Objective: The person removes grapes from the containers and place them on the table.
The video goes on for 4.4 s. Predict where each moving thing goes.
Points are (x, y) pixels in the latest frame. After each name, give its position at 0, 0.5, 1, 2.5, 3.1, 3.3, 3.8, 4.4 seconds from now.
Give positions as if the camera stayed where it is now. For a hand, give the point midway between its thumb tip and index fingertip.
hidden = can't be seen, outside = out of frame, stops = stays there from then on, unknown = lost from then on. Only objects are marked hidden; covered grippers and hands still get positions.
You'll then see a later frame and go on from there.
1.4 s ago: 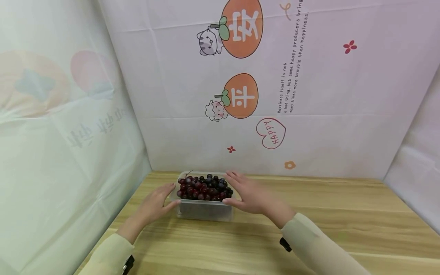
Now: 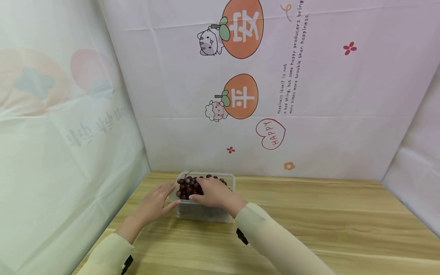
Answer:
bunch of red grapes: (197, 190) (197, 189) (198, 189) (200, 185) (202, 179) (203, 177) (212, 172) (215, 170)
right hand: (197, 188) (201, 193) (204, 195) (202, 184) (201, 173) (203, 171) (210, 167) (214, 166)

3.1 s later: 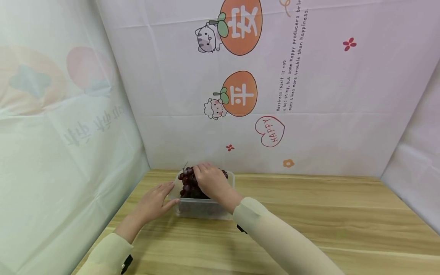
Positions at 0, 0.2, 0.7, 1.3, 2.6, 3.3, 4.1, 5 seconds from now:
bunch of red grapes: (201, 178) (202, 176) (211, 171) (215, 169) (238, 158) (256, 155) (263, 165) (260, 176)
right hand: (200, 171) (202, 169) (210, 165) (213, 165) (237, 151) (257, 147) (262, 156) (259, 167)

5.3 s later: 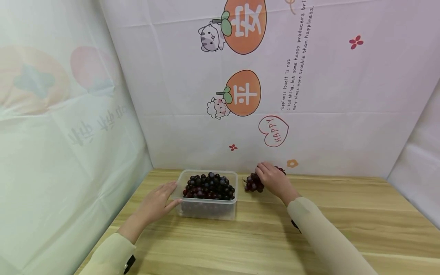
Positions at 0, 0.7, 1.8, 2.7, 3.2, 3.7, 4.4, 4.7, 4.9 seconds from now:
right hand: (263, 170) (268, 172) (271, 178) (271, 185) (269, 184) (261, 177) (241, 172) (232, 172) (226, 174)

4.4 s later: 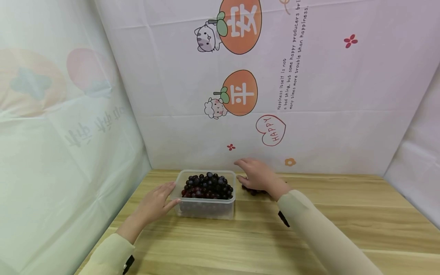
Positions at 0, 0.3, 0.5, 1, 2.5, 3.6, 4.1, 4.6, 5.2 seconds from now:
right hand: (239, 171) (230, 171) (224, 173) (216, 178) (220, 188) (219, 186) (218, 184) (215, 176) (212, 174)

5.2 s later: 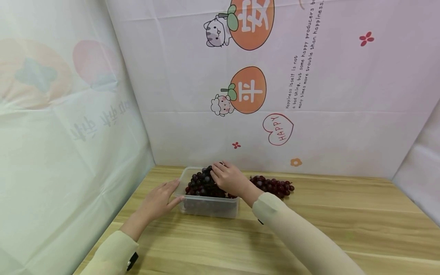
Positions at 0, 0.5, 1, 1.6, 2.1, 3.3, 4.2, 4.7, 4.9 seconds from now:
bunch of black grapes: (215, 177) (216, 175) (221, 170) (225, 163) (231, 156) (276, 142) (323, 147) (337, 155) (339, 158)
right hand: (218, 172) (217, 169) (224, 166) (232, 158) (238, 151) (285, 138) (334, 145) (350, 153) (351, 157)

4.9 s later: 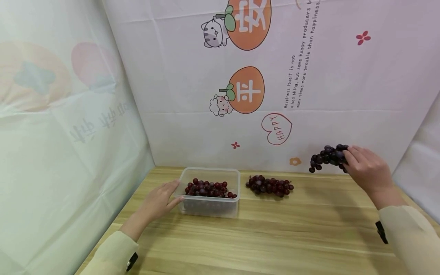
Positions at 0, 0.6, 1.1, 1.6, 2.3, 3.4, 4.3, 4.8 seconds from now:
bunch of black grapes: (338, 157) (336, 167) (332, 174) (328, 178) (325, 186) (323, 187) (327, 188) (327, 188)
right hand: (349, 155) (347, 167) (345, 175) (340, 180) (338, 189) (334, 190) (330, 184) (316, 175)

